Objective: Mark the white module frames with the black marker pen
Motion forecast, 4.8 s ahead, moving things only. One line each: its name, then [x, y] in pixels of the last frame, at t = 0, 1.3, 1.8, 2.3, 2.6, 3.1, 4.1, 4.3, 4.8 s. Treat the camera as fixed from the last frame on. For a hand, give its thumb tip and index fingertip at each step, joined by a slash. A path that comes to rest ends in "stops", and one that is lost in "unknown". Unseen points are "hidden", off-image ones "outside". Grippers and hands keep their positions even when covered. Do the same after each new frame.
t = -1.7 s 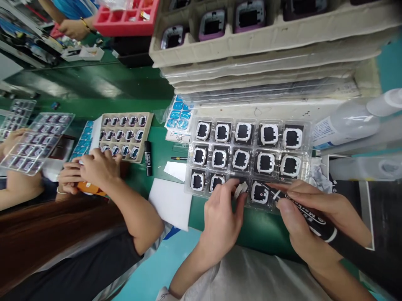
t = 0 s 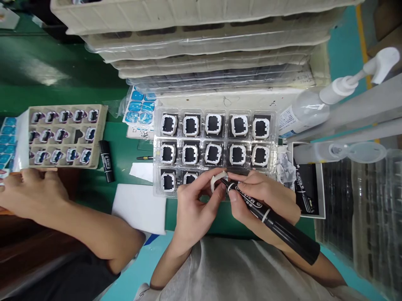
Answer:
black marker pen: [270, 218] [269, 217] [269, 218] [277, 225] [280, 226] [245, 212] [208, 198] [215, 191] [214, 183]
white module frame: [219, 181] [219, 181] [220, 181] [220, 184] [220, 184] [213, 195] [212, 229] [221, 222] [219, 204]
white wiping cloth: [285, 166] [285, 166] [285, 166] [285, 166] [285, 166] [285, 166] [285, 166] [297, 174] [330, 196]
left hand: [222, 183]/[225, 171] [222, 183]/[225, 172] [224, 185]/[226, 172] [229, 187]/[227, 176] [229, 187]/[227, 177] [224, 195]/[221, 182] [214, 224]/[213, 222] [225, 219]/[223, 217] [222, 204]/[219, 204]

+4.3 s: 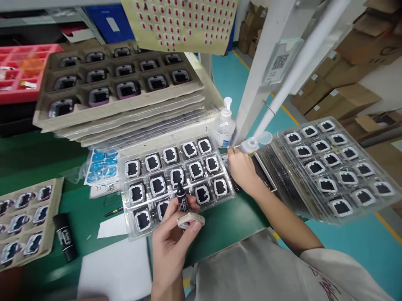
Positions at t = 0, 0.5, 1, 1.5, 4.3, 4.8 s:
black marker pen: [183, 201] [181, 196] [177, 195] [180, 195] [191, 164] [196, 162]
white module frame: [191, 220] [187, 208] [182, 208] [185, 206] [200, 174] [205, 170]
white wiping cloth: [219, 161] [236, 164] [253, 159] [242, 162] hidden hidden
left hand: [197, 220]/[196, 220] [192, 209]/[191, 211] [189, 207]/[184, 207] [189, 204]/[188, 206] [209, 177]/[203, 176] [210, 174]/[208, 174]
right hand: [234, 158]/[227, 154] [247, 161]/[249, 162] [255, 153]/[251, 156] [240, 168]/[246, 163] unknown

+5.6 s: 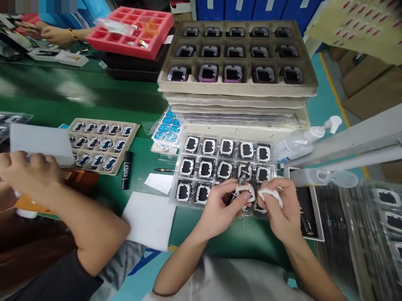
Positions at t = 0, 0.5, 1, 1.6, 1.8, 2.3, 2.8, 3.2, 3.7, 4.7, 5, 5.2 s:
black marker pen: [239, 182] [240, 183] [239, 181] [240, 180] [239, 179] [239, 180] [239, 181] [239, 180] [236, 175] [240, 180] [228, 209] [227, 208]
white module frame: [246, 192] [244, 193] [243, 191] [240, 191] [239, 190] [243, 192] [244, 193] [244, 192] [235, 187] [237, 191] stops
white wiping cloth: [271, 196] [271, 196] [278, 197] [274, 197] [271, 200] [262, 201] [262, 197] [254, 208] [275, 212] [285, 199] [280, 201] [279, 201]
left hand: [254, 193]/[254, 200] [256, 196]/[252, 200] [253, 193]/[250, 203] [251, 192]/[247, 196] [250, 191]/[246, 194] [248, 192]/[244, 207] [245, 193]/[251, 195] [244, 194]/[251, 194] [245, 187]/[241, 192] [249, 191]/[244, 197] stops
right hand: [264, 191]/[268, 189] [269, 193]/[264, 193] [273, 193]/[266, 195] [266, 195]/[269, 191] [263, 198]/[266, 193] [254, 199]/[255, 194] [255, 196]/[255, 191] [247, 208]/[245, 205] [268, 211]/[271, 210] [286, 194]/[283, 197] [281, 196]/[279, 199] [280, 197]/[279, 200]

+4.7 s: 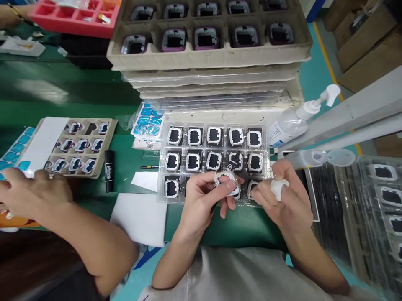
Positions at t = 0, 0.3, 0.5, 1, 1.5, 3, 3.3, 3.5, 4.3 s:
black marker pen: [228, 170] [215, 203] [215, 203] [225, 169] [209, 177] [302, 195] [307, 193] [308, 194] [302, 202]
white module frame: [226, 182] [226, 183] [225, 183] [227, 182] [211, 189] [216, 193] [215, 189] [215, 189] hidden
white module frame: hidden hidden hidden hidden [234, 190] [234, 190] [234, 190] [234, 190] [225, 175]
white wiping cloth: [279, 187] [274, 190] [273, 190] [271, 195] [291, 171] hidden hidden hidden [283, 164]
left hand: [238, 181]/[235, 188] [236, 180]/[236, 190] [236, 179]/[234, 189] [237, 180]/[237, 186] [217, 187]/[218, 195] [217, 195]/[213, 186] [216, 193]/[210, 193] [221, 194]/[216, 190] [234, 175]/[226, 169]
right hand: [279, 181]/[277, 184] [274, 184]/[273, 187] [273, 184]/[272, 188] [264, 192]/[266, 189] [285, 172]/[285, 164] [279, 177]/[285, 166] [291, 185]/[278, 174] [289, 183]/[277, 174] [272, 189]/[279, 176]

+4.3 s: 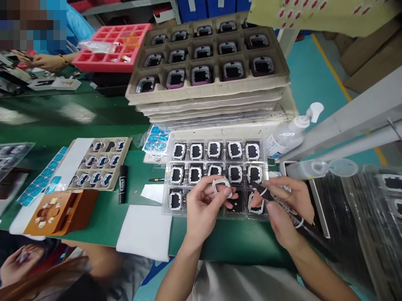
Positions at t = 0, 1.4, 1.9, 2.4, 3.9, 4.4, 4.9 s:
black marker pen: [292, 214] [280, 218] [281, 218] [280, 217] [277, 216] [280, 218] [281, 218]
white module frame: [221, 187] [233, 190] stops
left hand: [229, 187]/[223, 181] [234, 193]/[236, 179] [234, 194]/[236, 181] [234, 195]/[236, 181] [234, 194]/[235, 181] [235, 192]/[234, 179] [237, 194]/[237, 182]
right hand: [264, 201]/[270, 188] [247, 198]/[248, 197] stops

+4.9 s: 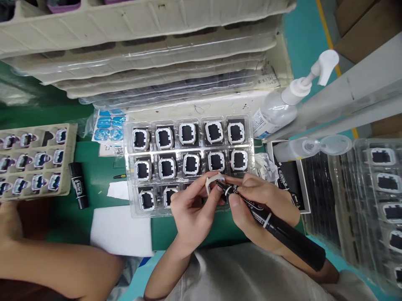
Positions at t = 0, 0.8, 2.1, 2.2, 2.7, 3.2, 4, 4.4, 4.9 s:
black marker pen: [272, 224] [270, 223] [269, 227] [272, 228] [281, 227] [266, 230] [266, 230] [269, 227] [268, 226]
right hand: [230, 195]/[232, 198] [229, 193]/[232, 199] [228, 197]/[229, 202] [230, 198]/[232, 202] [233, 210]/[235, 199] [227, 202]/[231, 205] [226, 200]/[227, 204] [228, 197]/[230, 203] [227, 196]/[230, 201]

